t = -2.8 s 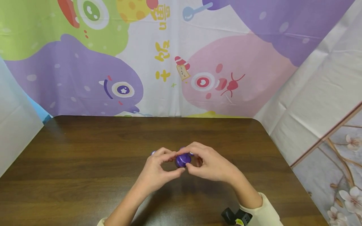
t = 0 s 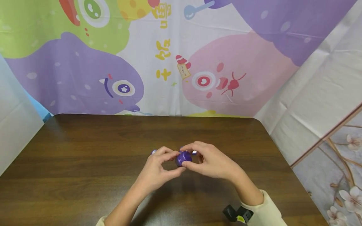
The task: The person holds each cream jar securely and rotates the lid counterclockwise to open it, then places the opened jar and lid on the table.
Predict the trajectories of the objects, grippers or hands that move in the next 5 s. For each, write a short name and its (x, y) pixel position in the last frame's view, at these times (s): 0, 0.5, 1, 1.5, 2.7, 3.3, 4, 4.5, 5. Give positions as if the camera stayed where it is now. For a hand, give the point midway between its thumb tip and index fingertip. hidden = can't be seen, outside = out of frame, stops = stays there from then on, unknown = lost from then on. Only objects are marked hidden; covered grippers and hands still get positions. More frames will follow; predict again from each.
round purple jar lid: (186, 158) (186, 158) (186, 158) (188, 158) (196, 161) stops
left hand: (181, 160) (182, 161) (182, 159) (183, 160) (181, 165) (182, 165) (181, 163) (167, 163) (155, 171)
right hand: (180, 156) (181, 158) (181, 158) (184, 158) (193, 159) (190, 161) (194, 161) (187, 159) (171, 167)

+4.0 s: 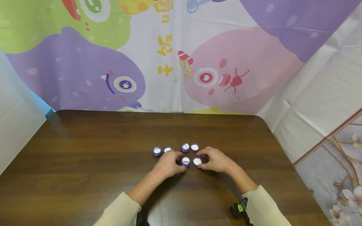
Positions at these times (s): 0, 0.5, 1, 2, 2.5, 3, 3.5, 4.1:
small purple cream jar with lid: hidden (160, 173) (160, 173) (160, 171) (160, 167) (165, 165) (166, 161) (168, 159)
left hand: (182, 160) (168, 160) (157, 167) (158, 172) (160, 167) (164, 165) (165, 163) (167, 161)
right hand: (195, 159) (189, 156) (172, 165) (159, 169) (159, 165) (162, 165) (165, 160) (167, 159)

